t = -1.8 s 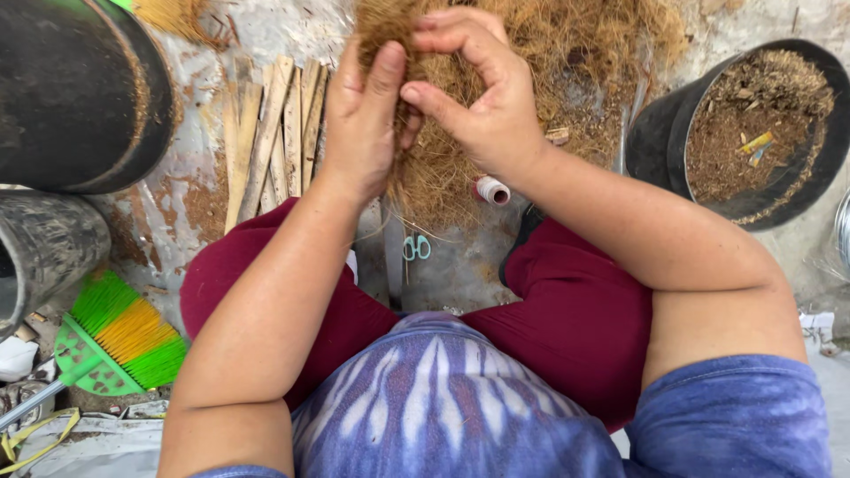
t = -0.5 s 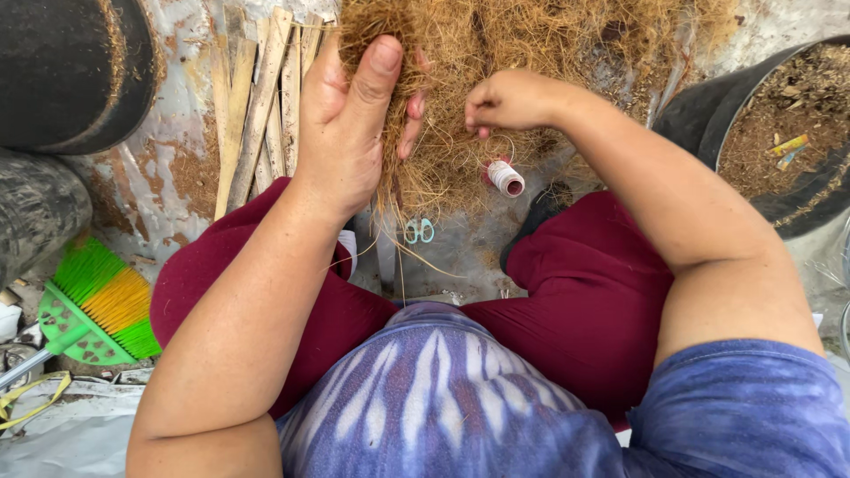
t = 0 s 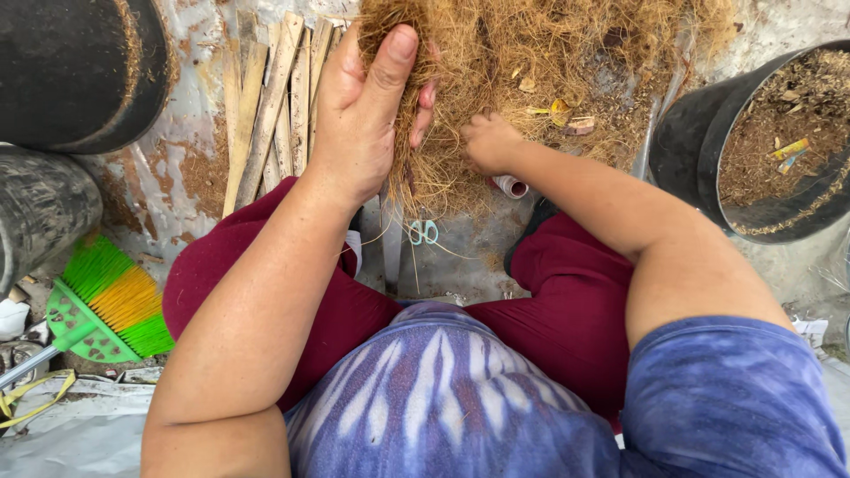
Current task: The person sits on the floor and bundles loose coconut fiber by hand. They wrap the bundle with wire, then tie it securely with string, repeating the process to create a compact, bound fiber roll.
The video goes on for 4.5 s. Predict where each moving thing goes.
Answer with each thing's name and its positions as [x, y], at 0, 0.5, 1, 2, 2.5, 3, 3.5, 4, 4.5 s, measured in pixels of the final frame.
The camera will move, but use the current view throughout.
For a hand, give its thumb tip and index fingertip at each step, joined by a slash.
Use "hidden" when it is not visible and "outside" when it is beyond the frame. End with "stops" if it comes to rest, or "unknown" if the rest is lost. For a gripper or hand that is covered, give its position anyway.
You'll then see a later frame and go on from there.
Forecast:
coconut fiber bundle on a stick: [401, 86] [400, 88] [428, 98] [459, 172] [437, 138] [426, 108] [420, 105] [423, 100] [409, 98]
white string: [484, 140] [481, 115] [482, 89] [460, 152] [446, 119] [436, 96] [430, 95] [433, 56] [429, 82]
left hand: [399, 37]/[421, 41] [394, 54]/[425, 48] [433, 79]/[452, 77] [431, 158]/[483, 173] [406, 86]/[465, 127] [380, 56]/[447, 93] [371, 55]/[441, 91] [373, 43]/[450, 81] [358, 44]/[430, 88]
right hand: [474, 168]/[475, 161] [464, 76]/[472, 89] [502, 54]/[507, 55] [430, 111]/[436, 106] [505, 76]/[509, 89] [539, 66]/[516, 101] [488, 89]/[494, 50] [480, 15]/[489, 4] [447, 104]/[456, 92]

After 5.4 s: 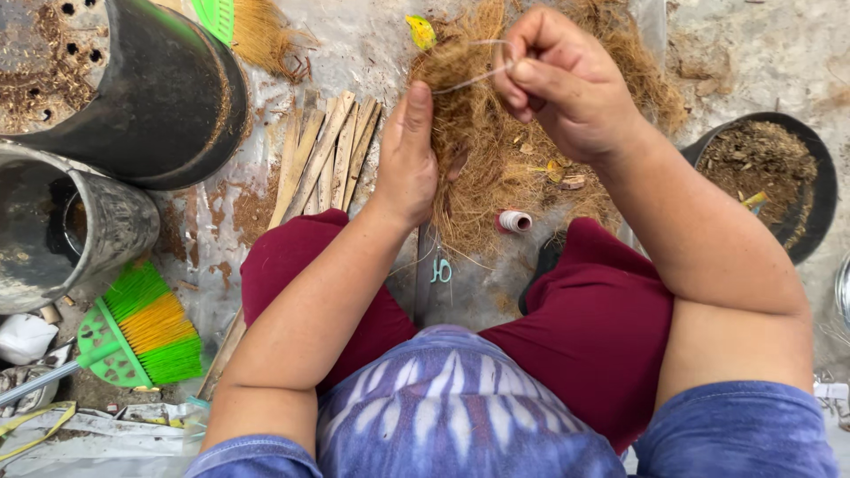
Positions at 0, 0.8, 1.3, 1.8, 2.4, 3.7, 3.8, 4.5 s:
coconut fiber bundle on a stick: [462, 119] [350, 272] [395, 272] [357, 395] stops
white string: [478, 77] [343, 254] [382, 259] [384, 282] [373, 316] [378, 348] [377, 354] [371, 353]
left hand: [413, 87]/[461, 89] [323, 285]/[345, 226] [376, 276]/[393, 229] [351, 366]/[312, 325] [376, 340]/[354, 335] [360, 362]/[345, 372] [358, 375]/[348, 385] [352, 367]/[338, 375]
right hand: [521, 64]/[522, 66] [351, 254]/[363, 246] [393, 243]/[399, 238] [401, 258]/[403, 254] [391, 292]/[393, 281] [360, 286]/[367, 271] [357, 292]/[360, 273] [368, 310]/[371, 299]

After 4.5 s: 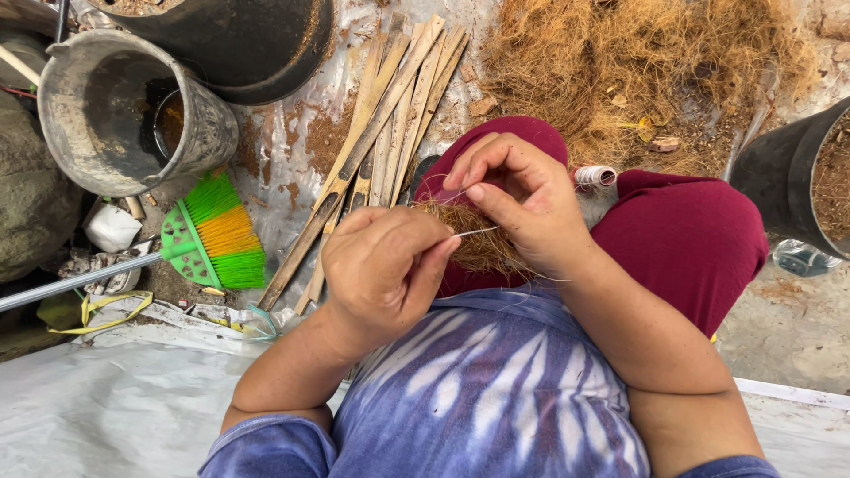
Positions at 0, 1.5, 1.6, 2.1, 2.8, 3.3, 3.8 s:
white string: [473, 231] [477, 194] [478, 194] [467, 191] [455, 208] [459, 210] [463, 223]
left hand: [455, 237]/[443, 237] [458, 186]/[447, 181] [454, 194]/[446, 184] [449, 224]/[456, 209] [440, 216]/[443, 207] [443, 211]/[443, 204] [467, 262]/[442, 235]
right hand: [471, 192]/[474, 183] [464, 200]/[475, 196] [470, 201]/[480, 195] [467, 203]/[475, 194] [465, 212]/[463, 199] [467, 214]/[472, 209] [475, 228]/[477, 228]

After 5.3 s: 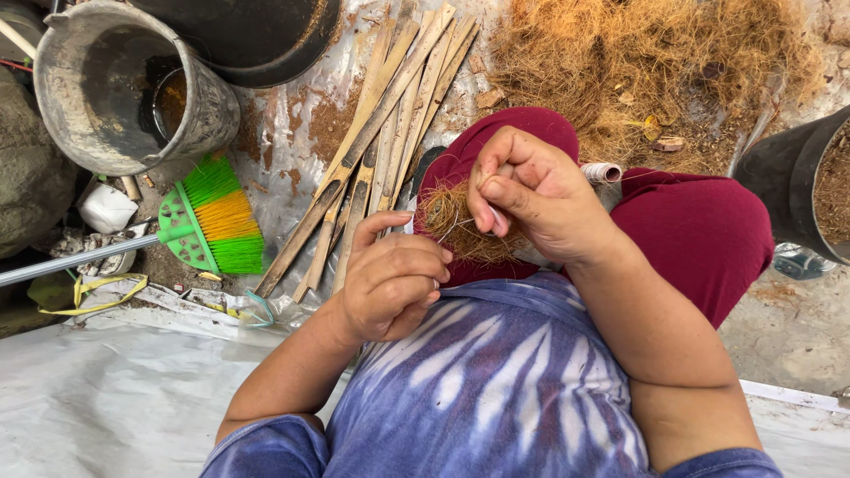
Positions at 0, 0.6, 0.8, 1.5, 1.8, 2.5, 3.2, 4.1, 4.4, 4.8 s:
white string: [454, 228] [452, 210] [457, 198] [458, 202] [444, 206] [442, 198] [438, 209] [440, 206] [464, 208] [478, 220]
left hand: [444, 287]/[431, 288] [433, 290]/[423, 289] [438, 277]/[428, 276] [410, 269]/[403, 273] [425, 239]/[409, 224] [453, 238]/[421, 204] [435, 214]/[426, 192] [423, 206]/[430, 184] [440, 225]/[432, 183] [438, 233]/[432, 186]
right hand: [491, 183]/[489, 178] [458, 146]/[461, 140] [466, 107]/[464, 103] [487, 163]/[496, 150] [455, 164]/[470, 162] [462, 221]/[463, 189] [440, 222]/[456, 201] [457, 229]/[460, 191] [491, 213]/[496, 198] [528, 203]/[513, 230]

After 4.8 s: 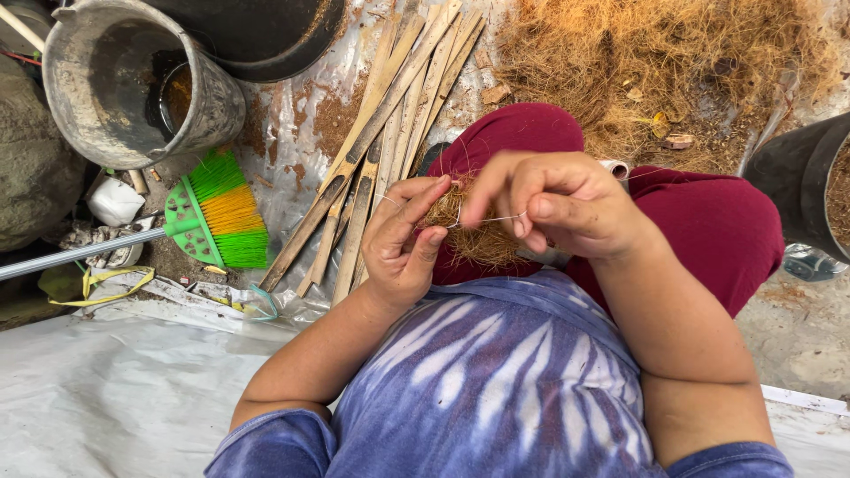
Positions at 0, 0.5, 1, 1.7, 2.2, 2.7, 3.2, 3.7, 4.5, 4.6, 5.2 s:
coconut fiber bundle on a stick: [481, 226] [491, 215] [478, 221] [474, 223] [475, 218] [473, 202] [576, 55] [587, 26] outside outside [624, 16]
white string: [489, 219] [469, 193] [455, 211] [440, 232] [435, 211] [465, 169] [582, 32] outside outside outside outside
left hand: [448, 231]/[443, 184] [447, 219]/[443, 182] [442, 226]/[431, 185] [425, 271]/[428, 271] [401, 233]/[408, 241] [401, 223]/[414, 226] [488, 6]/[496, 26] outside [609, 9]/outside outside [613, 20]/outside
right hand: [540, 204]/[525, 230] [506, 115]/[511, 143] [455, 206]/[441, 173] [451, 203]/[454, 186] [456, 196]/[439, 169] [457, 190]/[453, 165] [567, 49]/[585, 36] outside outside outside outside

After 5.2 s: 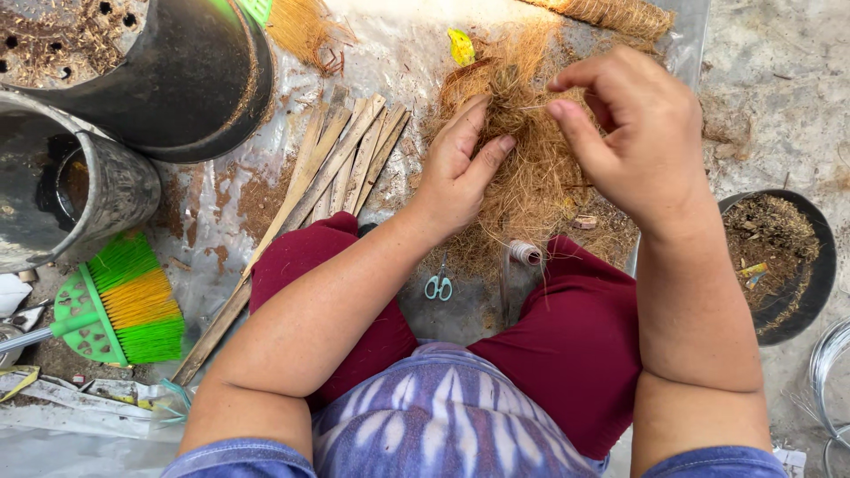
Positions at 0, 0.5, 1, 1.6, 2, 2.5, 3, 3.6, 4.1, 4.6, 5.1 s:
coconut fiber bundle on a stick: [515, 146] [504, 176] [511, 177] [522, 175] [515, 191] [528, 170] [517, 158] [479, 137] [446, 137] [460, 143] [466, 166]
white string: [534, 104] [524, 119] [531, 121] [537, 120] [547, 126] [561, 133] [537, 129] [552, 132] [564, 166] [564, 161] [526, 168]
left hand: [510, 143]/[506, 102] [490, 148]/[508, 112] [500, 144]/[525, 91] [509, 151]/[519, 109] [509, 159]/[525, 157] [477, 130]/[515, 71] [524, 179]/[529, 127] [496, 142]/[501, 129] [454, 135]/[469, 129] [480, 142]/[481, 147] [479, 174]/[487, 185]
right hand: [563, 101]/[572, 94] [536, 128]/[575, 134] [534, 139]/[529, 104] [552, 147]/[530, 125] [554, 176]/[542, 138] [536, 145]/[559, 130] [533, 149]/[539, 127] [620, 166]/[623, 140] [694, 231]/[686, 231] [693, 158]/[685, 159] [581, 184]/[634, 206]

